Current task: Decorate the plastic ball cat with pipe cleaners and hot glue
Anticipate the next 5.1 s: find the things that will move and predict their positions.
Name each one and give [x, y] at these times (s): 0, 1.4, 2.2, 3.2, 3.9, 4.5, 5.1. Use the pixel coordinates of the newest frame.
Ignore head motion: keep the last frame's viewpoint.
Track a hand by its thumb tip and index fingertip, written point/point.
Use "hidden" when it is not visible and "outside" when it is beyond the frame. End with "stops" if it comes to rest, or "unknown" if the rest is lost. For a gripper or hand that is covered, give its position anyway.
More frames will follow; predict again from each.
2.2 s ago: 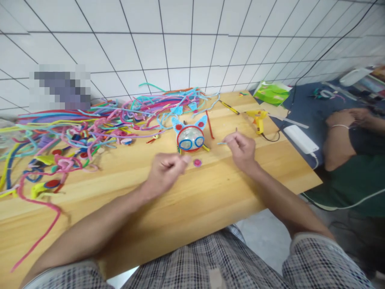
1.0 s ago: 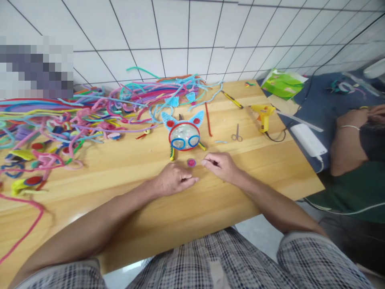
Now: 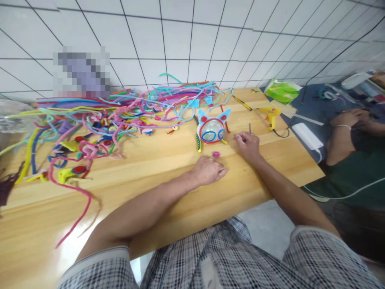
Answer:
left hand: [224, 169]/[216, 174] [221, 170]/[207, 175] [223, 176]/[212, 179] stops
right hand: [233, 134]/[236, 142] [233, 137]/[236, 145] [230, 139]/[233, 147] [229, 141]/[235, 148] [229, 141]/[234, 148] stops

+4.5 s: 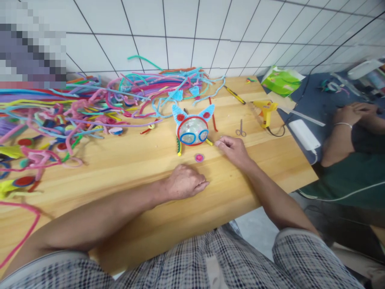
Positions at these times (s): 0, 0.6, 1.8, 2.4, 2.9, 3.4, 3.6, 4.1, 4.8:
yellow hot glue gun: [268, 109] [268, 109] [268, 109] [268, 109] [265, 107] [276, 103] [269, 107] [226, 125] [225, 135]
left hand: [207, 181]/[194, 186] [207, 181]/[194, 186] [194, 155]/[183, 151] [198, 145]/[177, 121] [198, 146]/[181, 120] [197, 146]/[183, 124] [199, 145]/[183, 121] [201, 147]/[190, 121] [200, 146]/[189, 120]

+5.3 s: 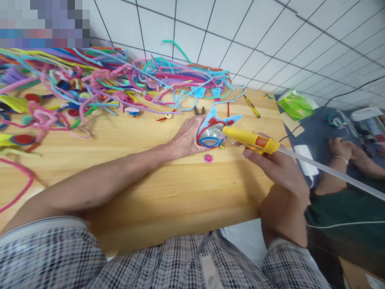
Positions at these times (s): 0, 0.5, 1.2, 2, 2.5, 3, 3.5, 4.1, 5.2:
yellow hot glue gun: [252, 140] [238, 146] [235, 156] [225, 162] stops
right hand: [242, 150]/[243, 155] [239, 156]/[236, 149] [235, 169]/[227, 156] [232, 168]/[222, 162] stops

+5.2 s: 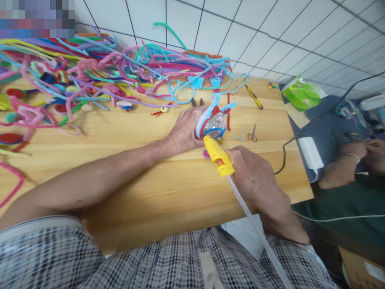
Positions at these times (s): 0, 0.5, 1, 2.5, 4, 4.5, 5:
yellow hot glue gun: [219, 157] [219, 157] [220, 156] [220, 156] [229, 153] [263, 132] [282, 121]
left hand: [215, 145]/[212, 109] [215, 146]/[212, 109] [215, 145]/[211, 110] [215, 146]/[212, 109] [214, 144]/[211, 109] [209, 143]/[206, 109] [205, 142]/[206, 109]

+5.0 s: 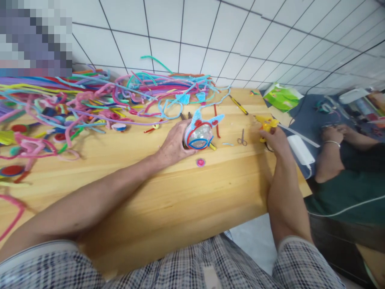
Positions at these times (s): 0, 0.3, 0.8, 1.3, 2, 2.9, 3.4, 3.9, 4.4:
left hand: [198, 152]/[194, 122] [201, 154]/[194, 121] [202, 155]/[193, 120] [203, 158]/[192, 118] [166, 100]/[169, 104] [183, 95]/[182, 85] [182, 98]/[183, 91] stops
right hand: [261, 131]/[266, 132] [263, 138]/[269, 139] [224, 131]/[223, 133] [227, 131]/[226, 134] [237, 126]/[237, 136] [235, 125]/[236, 133] [218, 87]/[216, 90] [207, 86]/[204, 84] [205, 87]/[200, 81]

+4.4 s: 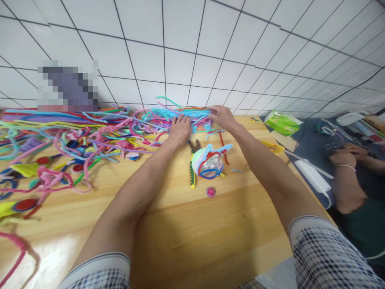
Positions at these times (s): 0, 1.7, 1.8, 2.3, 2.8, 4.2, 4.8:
long light blue pipe cleaner: [194, 112] [347, 216] [329, 217] [265, 223] [265, 203] [247, 150] [257, 148]
left hand: [190, 126]/[191, 120] [174, 116]/[174, 129] [214, 174]/[203, 176] [249, 233]/[230, 233] [234, 214]/[224, 219] [219, 176]/[206, 151] [218, 174]/[206, 150]
right hand: [210, 116]/[205, 111] [330, 244]/[316, 248] [300, 243]/[289, 250] [255, 226]/[254, 233] [242, 206]/[245, 195] [211, 164]/[213, 161] [210, 163]/[209, 161]

